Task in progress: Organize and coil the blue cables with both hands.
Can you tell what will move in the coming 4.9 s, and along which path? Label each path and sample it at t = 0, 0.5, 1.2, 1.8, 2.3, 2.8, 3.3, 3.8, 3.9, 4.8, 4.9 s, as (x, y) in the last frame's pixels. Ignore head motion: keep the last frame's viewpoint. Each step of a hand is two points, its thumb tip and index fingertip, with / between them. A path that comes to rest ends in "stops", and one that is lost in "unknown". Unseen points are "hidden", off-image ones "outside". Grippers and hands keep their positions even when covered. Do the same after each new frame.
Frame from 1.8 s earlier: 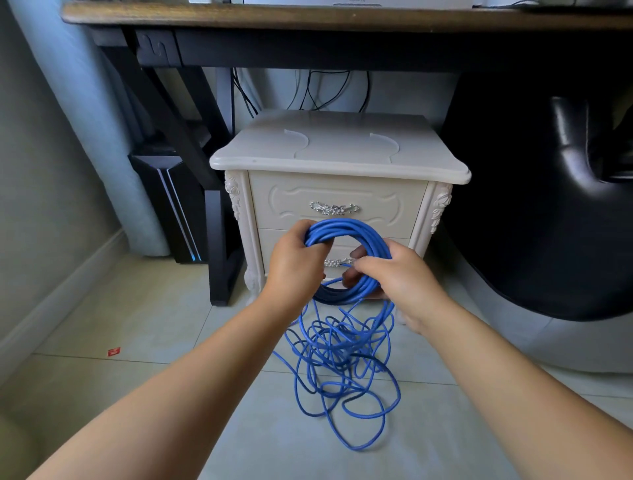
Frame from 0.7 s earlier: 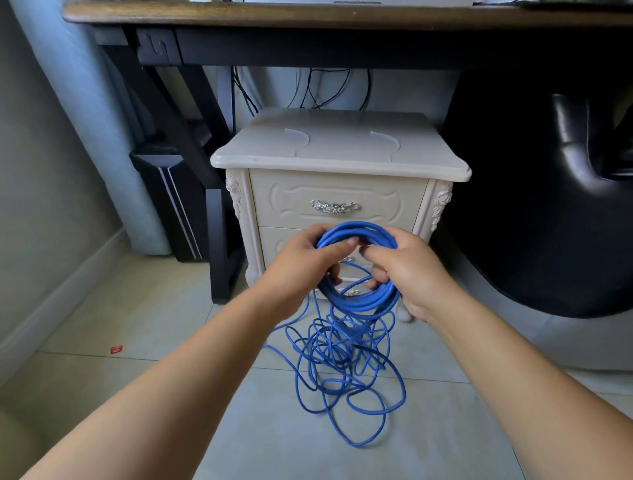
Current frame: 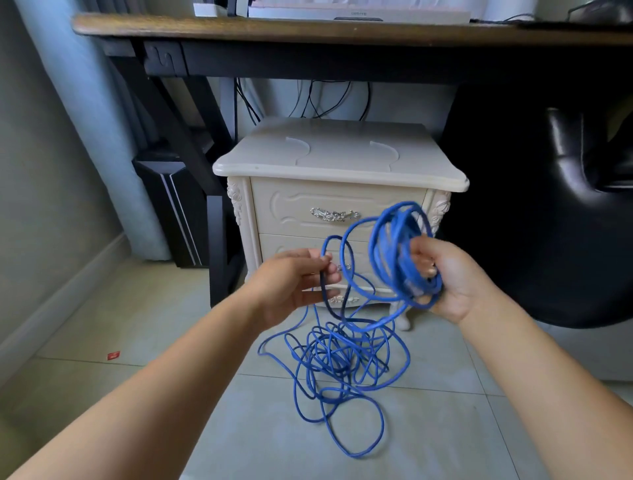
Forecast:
long blue cable: (396, 282) (366, 322) (348, 316) (336, 304) (343, 316) (337, 305) (340, 319) (343, 314) (333, 296) (336, 329) (338, 331)
left hand: (331, 262)/(335, 260) (362, 293)/(376, 281) (323, 252)/(325, 255) (315, 238)/(321, 238) (330, 264)/(331, 239) (310, 247)/(321, 242) (326, 265)/(327, 242) (317, 243)/(329, 237) (307, 237)/(316, 231) (332, 267)/(340, 237) (330, 268)/(342, 253)
right hand: (389, 248)/(397, 248) (369, 271)/(357, 253) (355, 262)/(341, 250) (337, 270)/(344, 252) (347, 257)/(351, 262) (339, 252)/(342, 256) (353, 279)/(346, 268) (339, 275)/(346, 272) (335, 272)/(340, 273) (352, 277)/(351, 276) (351, 277)/(350, 275)

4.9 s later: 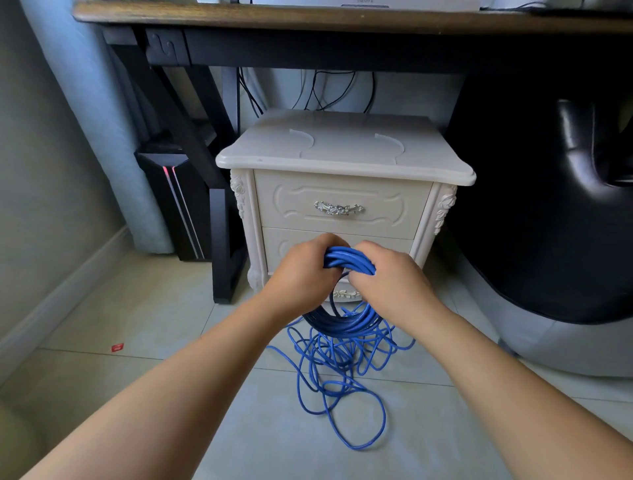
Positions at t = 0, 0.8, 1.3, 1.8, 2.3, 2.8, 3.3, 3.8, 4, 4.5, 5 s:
long blue cable: (342, 325) (361, 313) (356, 318) (357, 288) (360, 285) (352, 321) (351, 307) (340, 300) (337, 294) (343, 289) (359, 316)
left hand: (335, 261)/(347, 246) (349, 260)/(349, 240) (343, 251)/(348, 254) (334, 247)/(338, 255) (349, 247)/(343, 248) (341, 258)/(361, 246) (329, 241)/(345, 232) (313, 237)/(333, 227) (309, 228)/(322, 220) (317, 241)/(328, 229) (353, 258)/(362, 208)
right hand: (356, 270)/(355, 269) (367, 262)/(362, 248) (361, 261)/(365, 252) (360, 254)/(371, 254) (372, 247)/(387, 243) (353, 267)/(367, 256) (344, 255)/(359, 263) (378, 228)/(370, 239) (360, 229)/(368, 243) (349, 248)/(351, 253) (368, 259)/(363, 259)

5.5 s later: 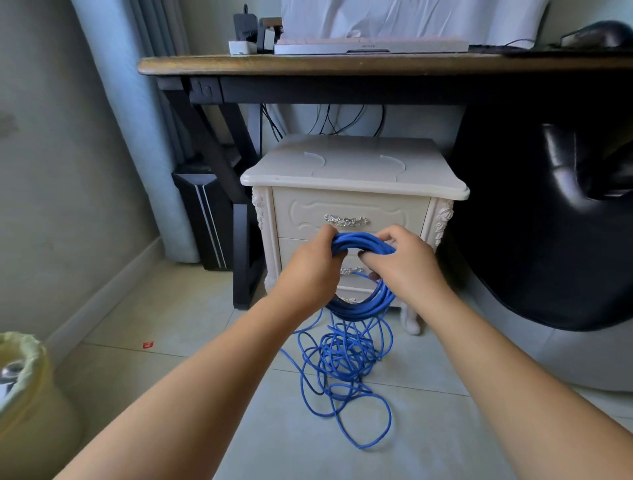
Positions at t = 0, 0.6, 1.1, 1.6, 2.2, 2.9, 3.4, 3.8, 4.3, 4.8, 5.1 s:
long blue cable: (354, 311) (354, 304) (354, 297) (348, 321) (338, 301) (347, 312) (343, 314) (338, 297) (343, 305) (342, 305) (338, 293)
left hand: (339, 243)/(336, 244) (331, 246)/(332, 248) (331, 258)/(333, 258) (348, 280)/(353, 260) (320, 251)/(322, 255) (343, 278)/(340, 254) (335, 269)/(333, 269) (324, 255)/(320, 256) (340, 276)/(334, 243) (332, 253)/(328, 257) (319, 248)/(319, 250)
right hand: (358, 253)/(366, 245) (364, 260)/(376, 251) (363, 278)/(365, 258) (364, 284)/(347, 266) (336, 275)/(343, 279) (364, 285)/(363, 276) (349, 280)/(353, 271) (336, 278)/(346, 270) (363, 279)/(359, 267) (354, 262)/(353, 256) (340, 270)/(349, 263)

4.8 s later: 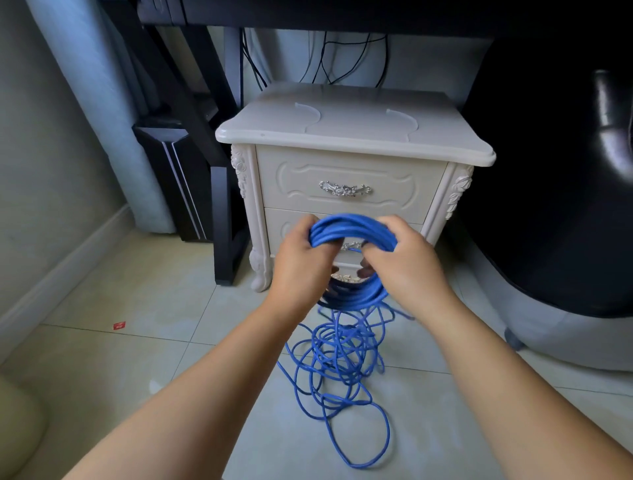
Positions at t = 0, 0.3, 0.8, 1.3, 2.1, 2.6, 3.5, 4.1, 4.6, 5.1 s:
long blue cable: (347, 298) (342, 283) (348, 301) (342, 325) (336, 333) (327, 308) (341, 324) (331, 305) (337, 306) (342, 325)
left hand: (334, 232)/(330, 238) (317, 226)/(317, 228) (342, 252)/(337, 220) (341, 265)/(338, 265) (331, 274)/(336, 269) (313, 254)/(300, 260) (336, 280)/(347, 249) (319, 244)/(319, 253) (328, 258)/(325, 257) (332, 279)/(354, 249)
right hand: (362, 245)/(362, 237) (345, 254)/(356, 245) (369, 263)/(357, 248) (344, 277)/(343, 273) (355, 235)/(336, 283) (342, 247)/(334, 261) (356, 286)/(349, 275) (340, 275)/(349, 259) (345, 268)/(352, 263) (352, 282)/(344, 276)

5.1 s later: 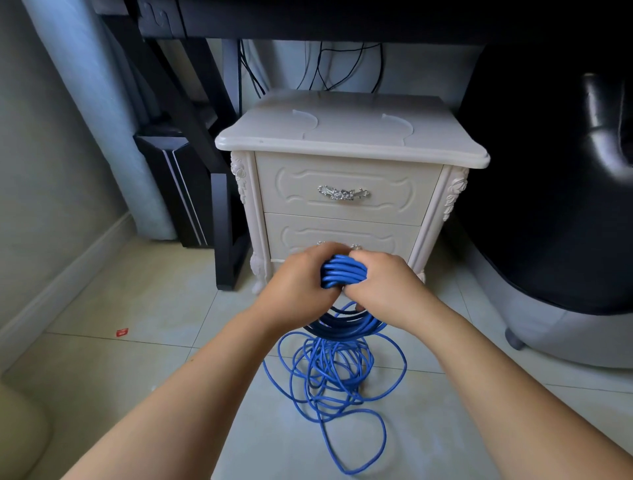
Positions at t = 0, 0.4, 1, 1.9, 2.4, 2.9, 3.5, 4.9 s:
long blue cable: (342, 327) (340, 318) (327, 298) (337, 322) (332, 298) (339, 300) (340, 317) (345, 315)
left hand: (331, 281)/(352, 252) (326, 253)/(328, 255) (302, 249)/(303, 244) (338, 265)/(338, 264) (320, 239)/(314, 245) (329, 248)/(324, 252) (338, 272)/(334, 266) (339, 265)/(334, 252)
right hand: (351, 284)/(343, 278) (347, 259)/(350, 257) (332, 272)/(332, 273) (349, 273)/(348, 266) (342, 263)/(345, 262) (347, 282)/(354, 263) (353, 271)/(347, 257) (368, 273)/(351, 253)

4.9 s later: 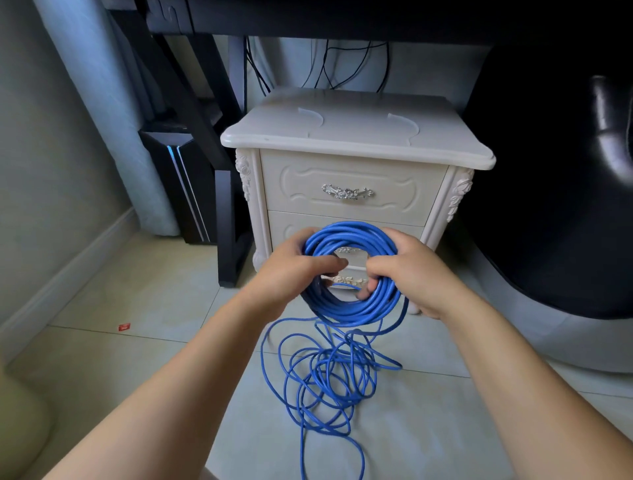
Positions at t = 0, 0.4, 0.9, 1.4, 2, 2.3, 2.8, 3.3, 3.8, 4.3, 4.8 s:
long blue cable: (348, 314) (341, 305) (338, 290) (349, 301) (333, 283) (343, 285) (337, 311) (334, 285) (347, 303) (350, 308) (382, 269)
left hand: (343, 263)/(338, 251) (325, 246)/(317, 242) (314, 240)/(310, 239) (341, 258)/(337, 240) (314, 228)/(309, 230) (332, 239)/(325, 239) (339, 260)/(337, 254) (319, 222)/(318, 228) (338, 254)/(336, 233) (338, 244)/(338, 240) (385, 277)/(358, 277)
right hand: (372, 273)/(355, 252) (350, 257)/(353, 255) (338, 271)/(333, 263) (365, 271)/(354, 260) (337, 263)/(347, 258) (360, 257)/(365, 254) (356, 267)/(359, 260) (339, 264)/(349, 262) (365, 265)/(361, 250) (358, 267)/(362, 251) (400, 252)/(412, 245)

